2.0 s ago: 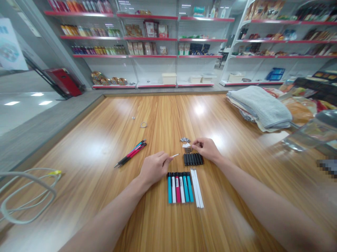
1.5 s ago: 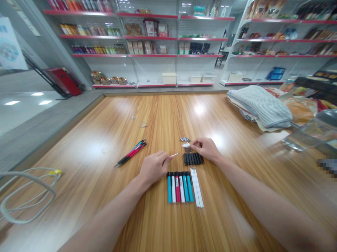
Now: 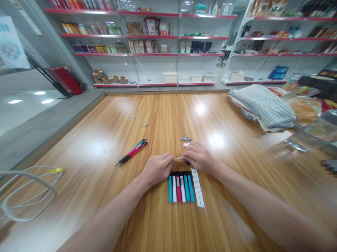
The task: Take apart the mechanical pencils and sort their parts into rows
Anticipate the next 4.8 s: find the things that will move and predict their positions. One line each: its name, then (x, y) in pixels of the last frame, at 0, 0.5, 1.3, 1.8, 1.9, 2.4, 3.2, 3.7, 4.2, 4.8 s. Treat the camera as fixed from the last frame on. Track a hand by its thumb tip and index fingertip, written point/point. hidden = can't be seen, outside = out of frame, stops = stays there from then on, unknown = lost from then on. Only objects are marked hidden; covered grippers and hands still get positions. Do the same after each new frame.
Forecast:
white refill tube: (177, 159) (180, 152) (220, 182) (218, 187) (218, 187) (210, 187) (202, 187) stops
red pencil barrel: hidden hidden hidden hidden hidden hidden hidden (166, 159) (163, 150) (173, 148)
left hand: (174, 162)/(172, 165) (173, 159)/(172, 162) (172, 160)/(172, 162) (172, 159)/(171, 163) (172, 159)/(171, 164) (172, 160)/(170, 163) (172, 160)/(171, 164) (172, 159)/(173, 157) (166, 153)/(171, 144) (165, 149)/(166, 148)
right hand: (185, 158)/(183, 158) (191, 144)/(192, 147) (213, 164)/(214, 163) (217, 173)/(222, 172) (217, 177)/(223, 176) (209, 181)/(221, 180) (203, 182)/(213, 178) (203, 181)/(214, 178) (201, 175)/(213, 173) (199, 144)/(198, 139)

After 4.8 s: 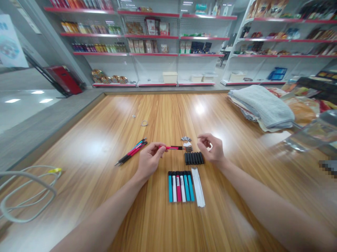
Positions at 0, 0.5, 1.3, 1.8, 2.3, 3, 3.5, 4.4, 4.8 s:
red pencil barrel: (173, 148) (178, 150) (181, 148) (179, 150) (180, 151) (188, 140) (207, 129) (199, 142) hidden
small white plastic piece: hidden hidden hidden hidden hidden (173, 152) (173, 152) (174, 152) (178, 144)
left hand: (165, 148)/(166, 147) (172, 153)/(175, 152) (173, 156)/(175, 161) (173, 155)/(174, 157) (173, 156)/(174, 156) (173, 155)/(173, 161) (173, 155)/(172, 161) (174, 155)/(173, 159) (179, 146)/(176, 148)
right hand: (199, 144)/(198, 139) (190, 152)/(187, 148) (192, 147)/(189, 146) (192, 149)/(188, 146) (191, 150)/(187, 146) (199, 138)/(197, 138) (213, 129)/(212, 129) (195, 142)/(191, 140) (195, 142)/(193, 142)

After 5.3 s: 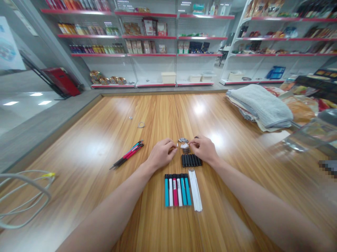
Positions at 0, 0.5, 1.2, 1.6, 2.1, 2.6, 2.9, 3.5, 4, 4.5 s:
red pencil barrel: hidden hidden hidden hidden (181, 146) (180, 149) (172, 142) (155, 176) (153, 180) (156, 189)
left hand: (176, 149)/(176, 149) (176, 151)/(181, 149) (176, 152)/(181, 151) (175, 150)/(180, 149) (175, 154)/(175, 147) (174, 153)/(176, 155) (167, 148)/(166, 153) (163, 165)/(164, 159) (157, 173)/(163, 167) (159, 175)/(159, 177)
right hand: (192, 144)/(190, 145) (192, 145)/(189, 145) (191, 144)/(189, 145) (202, 136)/(195, 130) (189, 146)/(185, 143) (187, 149)/(185, 144) (197, 139)/(193, 144) stops

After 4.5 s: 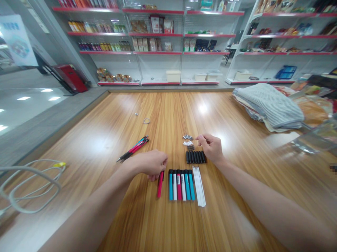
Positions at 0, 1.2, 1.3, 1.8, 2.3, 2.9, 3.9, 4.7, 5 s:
red pencil with black grip: (134, 148) (134, 148) (134, 148) (134, 148) (139, 143) (140, 140) (166, 143) (174, 145) (176, 146)
left hand: (163, 169)/(163, 172) (167, 169)/(167, 175) (168, 169)/(168, 172) (137, 146)/(134, 147) (139, 150)/(136, 148) (140, 151)/(138, 150) (170, 144)/(170, 145) (179, 150)/(176, 146) (180, 150)/(179, 146)
right hand: (201, 137)/(197, 141) (200, 136)/(197, 141) (201, 136)/(197, 140) (201, 136)/(197, 141) (201, 136)/(197, 141) (201, 136)/(197, 140) (194, 143)/(193, 135) (188, 151)/(185, 144) (188, 152)/(187, 149)

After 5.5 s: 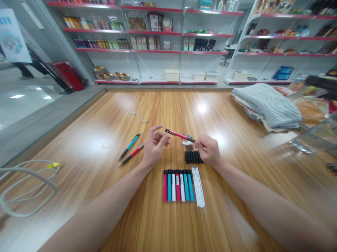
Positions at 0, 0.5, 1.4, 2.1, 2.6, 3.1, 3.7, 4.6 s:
red pencil with black grip: (184, 138) (186, 140) (186, 138) (186, 140) (184, 141) (181, 140) (175, 137) (175, 137)
left hand: (168, 136)/(164, 130) (170, 139)/(167, 139) (172, 141)/(172, 136) (174, 142)/(174, 138) (169, 137)/(168, 146) (168, 137)/(166, 146) (163, 134)/(163, 144) (164, 134)/(163, 143)
right hand: (197, 143)/(198, 149) (199, 140)/(202, 149) (200, 137)/(203, 148) (200, 138)/(203, 148) (197, 140)/(199, 148) (196, 140)/(195, 145) (197, 138)/(195, 137) (198, 141)/(195, 140)

